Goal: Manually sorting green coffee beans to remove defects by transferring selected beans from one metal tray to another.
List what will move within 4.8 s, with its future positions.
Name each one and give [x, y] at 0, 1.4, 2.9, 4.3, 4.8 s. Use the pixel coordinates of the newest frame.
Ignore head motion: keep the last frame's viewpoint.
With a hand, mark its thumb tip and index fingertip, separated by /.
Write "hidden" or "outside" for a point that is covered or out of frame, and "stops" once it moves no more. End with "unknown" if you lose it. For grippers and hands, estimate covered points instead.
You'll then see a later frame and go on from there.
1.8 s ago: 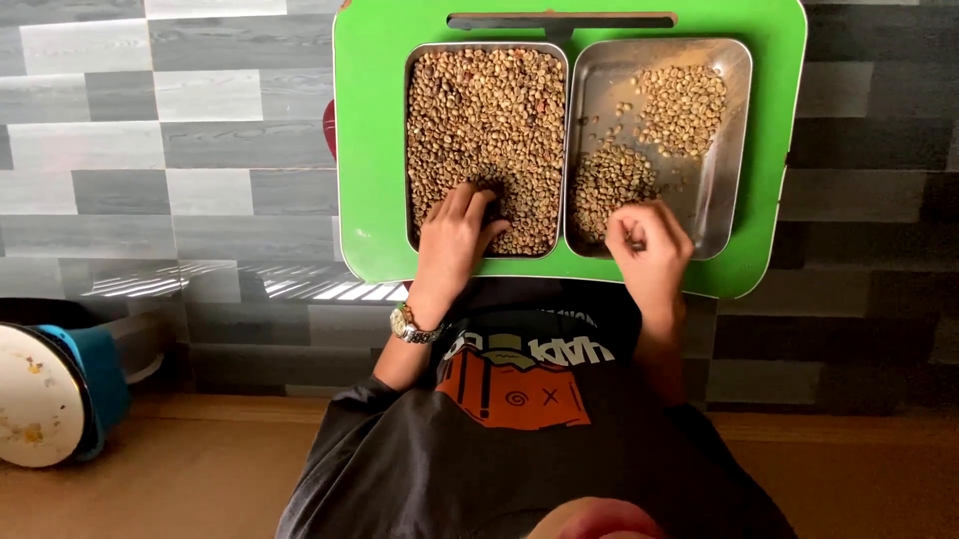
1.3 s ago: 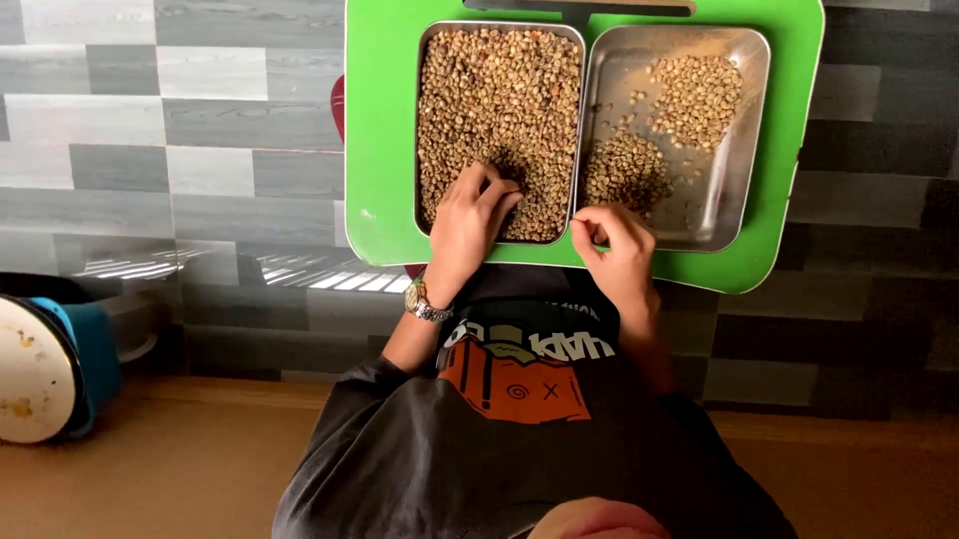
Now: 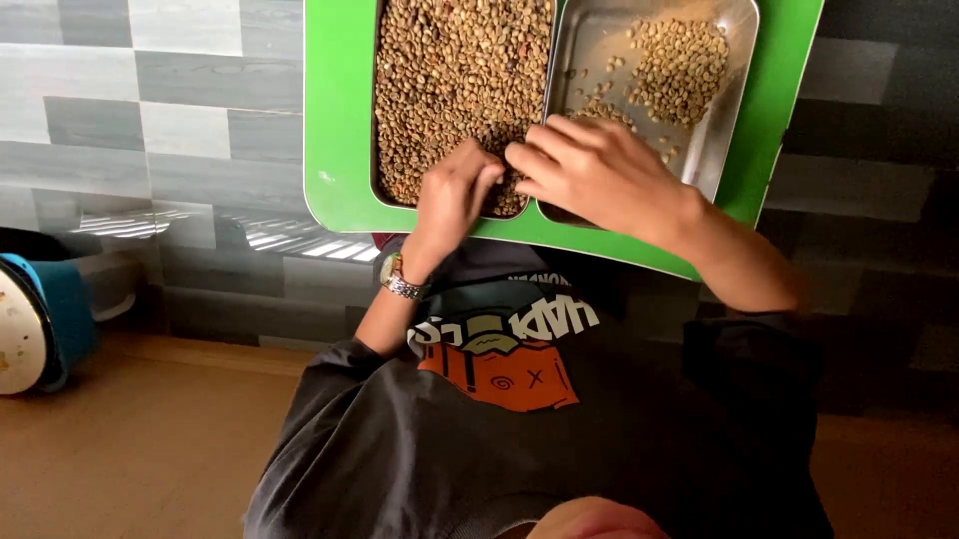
green lap table: [554, 108] [554, 108] [552, 106] [547, 70] [537, 96]
metal tray full of coffee beans: [462, 99] [462, 99] [462, 99] [450, 39] [453, 79]
metal tray with two small bean piles: [647, 108] [647, 108] [647, 108] [650, 47] [625, 98]
left hand: [503, 164]/[495, 177] [547, 177]/[515, 187] [305, 77]/[301, 110] [288, 48]/[295, 81] [318, 87]/[320, 115]
right hand: [519, 182]/[523, 163] [394, 336]/[388, 327] [773, 235]/[764, 234] [768, 156]/[761, 187] [733, 192]/[722, 210]

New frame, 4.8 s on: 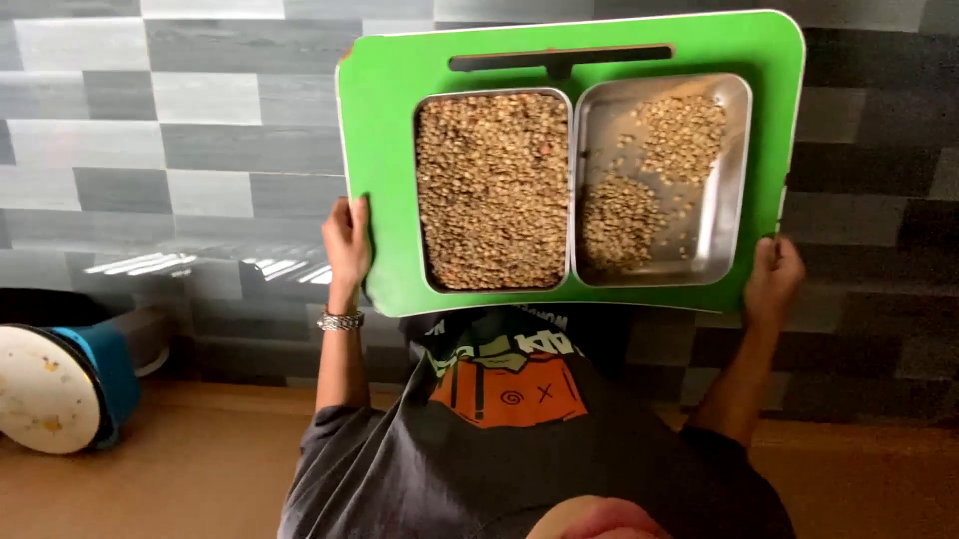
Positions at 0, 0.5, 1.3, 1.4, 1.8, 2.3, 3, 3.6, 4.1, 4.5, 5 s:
green lap table: [569, 172] [569, 169] [575, 173] [575, 173] [575, 173] [575, 173] [569, 166] [562, 165] [567, 161] [566, 166] [564, 198]
metal tray full of coffee beans: [494, 190] [484, 194] [490, 189] [490, 189] [490, 189] [490, 189] [487, 182] [480, 185] [485, 180] [484, 180] [483, 207]
metal tray with two small bean piles: [661, 181] [663, 187] [673, 184] [673, 184] [673, 184] [673, 184] [666, 183] [656, 182] [659, 175] [660, 178] [658, 203]
left hand: [360, 198]/[364, 219] [324, 203]/[348, 217] [422, 334]/[417, 320] [424, 338]/[419, 319] [427, 350]/[430, 318] [408, 260]/[402, 255] [350, 252]/[357, 279] [342, 248]/[354, 270] [346, 247]/[354, 276] [344, 247]/[357, 274] [462, 248]/[441, 235]
right hand: [769, 238]/[759, 254] [786, 251]/[770, 254] [675, 297]/[672, 305] [673, 303]/[671, 310] [658, 319]/[661, 322] [692, 342]/[699, 349] [694, 299]/[694, 305] [765, 251]/[754, 269] [770, 251]/[762, 277] [768, 252]/[761, 276] [767, 268]/[767, 265]

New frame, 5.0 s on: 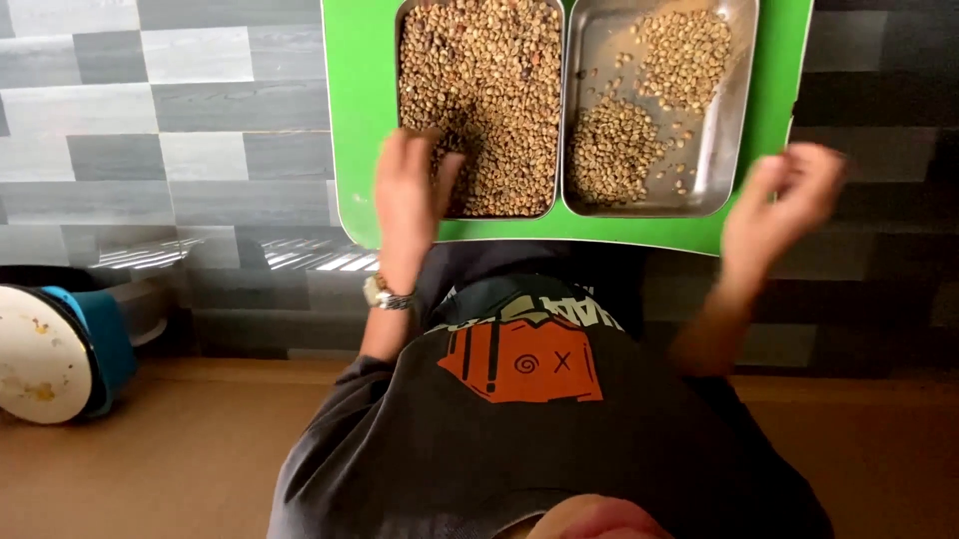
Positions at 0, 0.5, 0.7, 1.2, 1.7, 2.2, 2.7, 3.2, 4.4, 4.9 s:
left hand: [456, 152]/[435, 135] [491, 145]/[482, 140] [488, 143]/[483, 144] [518, 171]/[513, 174] [527, 177]/[514, 168] [514, 173]/[494, 150] [502, 156]/[497, 158] [512, 166]/[509, 174] [499, 161]/[483, 154] [513, 160]/[504, 162]
right hand: [775, 155]/[774, 157] [536, 168]/[541, 178] [532, 169]/[536, 179] [524, 171]/[529, 168] [529, 173]/[531, 179] [625, 159]/[625, 161] [563, 166]/[561, 170] [551, 168]/[555, 169] [577, 160]/[582, 167] [561, 166]/[564, 170]

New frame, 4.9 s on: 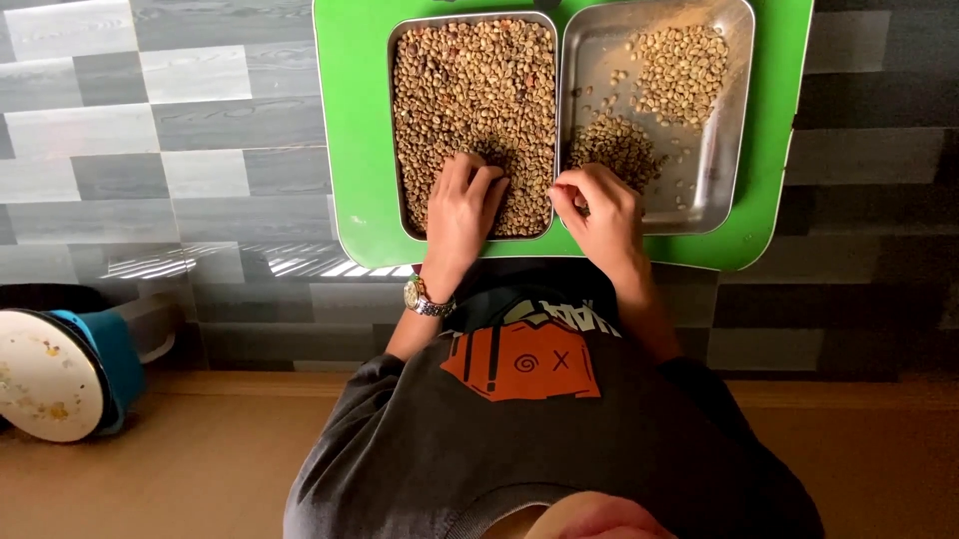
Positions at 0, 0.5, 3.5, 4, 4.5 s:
left hand: [508, 178]/[498, 179] [533, 199]/[525, 200] [542, 201]/[532, 203] [541, 206]/[526, 212] [545, 212]/[531, 203]

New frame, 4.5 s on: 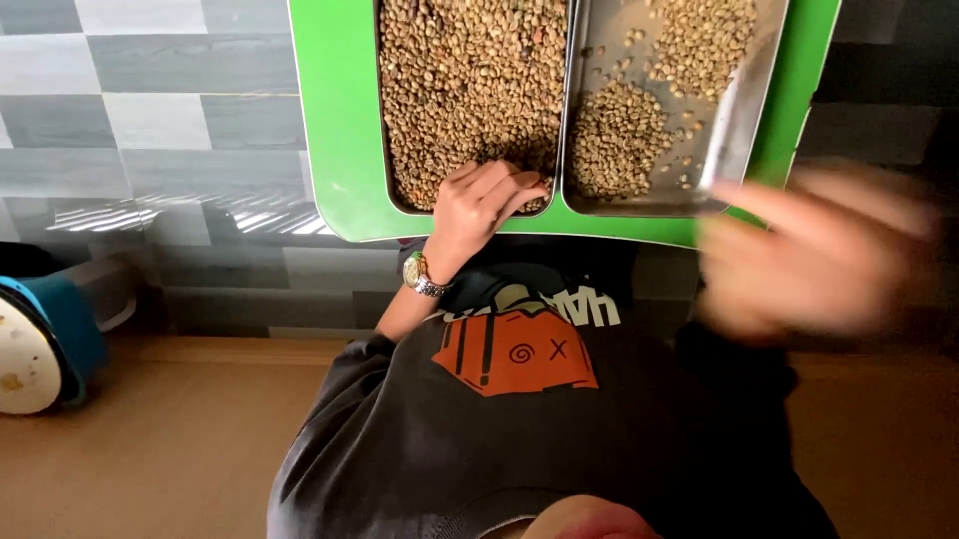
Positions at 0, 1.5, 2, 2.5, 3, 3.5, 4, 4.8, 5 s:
left hand: [546, 191]/[532, 181] [494, 143]/[487, 142] [503, 150]/[495, 149] [528, 171]/[514, 173] [534, 185]/[520, 191] [505, 146]/[496, 128] [512, 150]/[504, 147] [527, 159]/[521, 161] [566, 180]/[552, 182]
right hand: [650, 158]/[649, 164] [594, 152]/[594, 154] [584, 157]/[587, 158] [542, 168]/[545, 164] [533, 184]/[537, 186] [597, 156]/[595, 155] [585, 156]/[587, 153] [579, 163]/[582, 159] [577, 168]/[579, 172]

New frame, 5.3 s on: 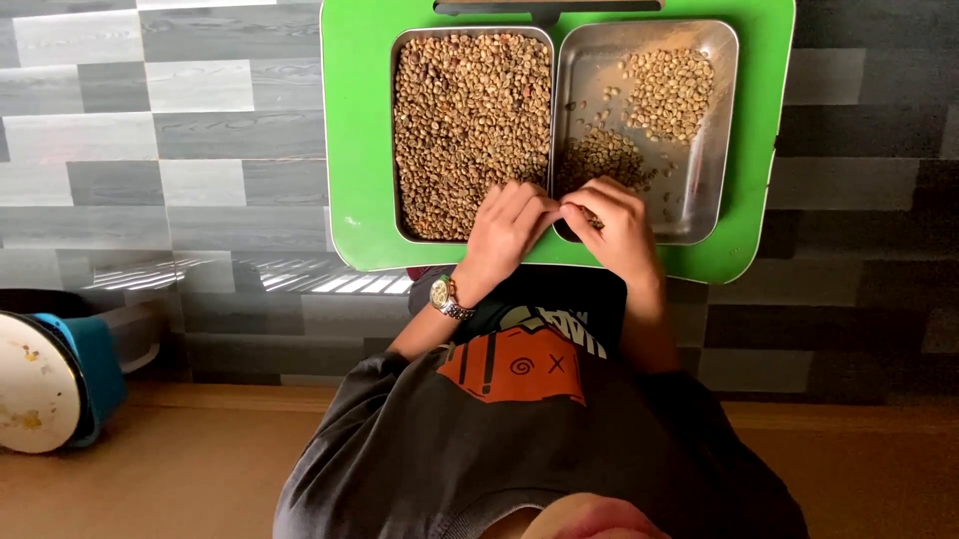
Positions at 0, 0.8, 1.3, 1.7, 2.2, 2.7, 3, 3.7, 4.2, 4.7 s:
left hand: [563, 209]/[553, 210] [511, 180]/[500, 163] [502, 175]/[495, 167] [502, 173]/[500, 175] [554, 207]/[547, 210] [557, 209]/[549, 212] [518, 186]/[503, 172] [497, 178]/[489, 183] [507, 181]/[500, 185] [564, 208]/[549, 217]
right hand: [565, 199]/[563, 208] [576, 185]/[577, 190] [568, 187]/[573, 190] [566, 191]/[572, 190] [557, 199]/[562, 203] [567, 196]/[567, 204] [579, 187]/[578, 193] [579, 183]/[581, 189] [570, 188]/[571, 191] [559, 200]/[567, 209]

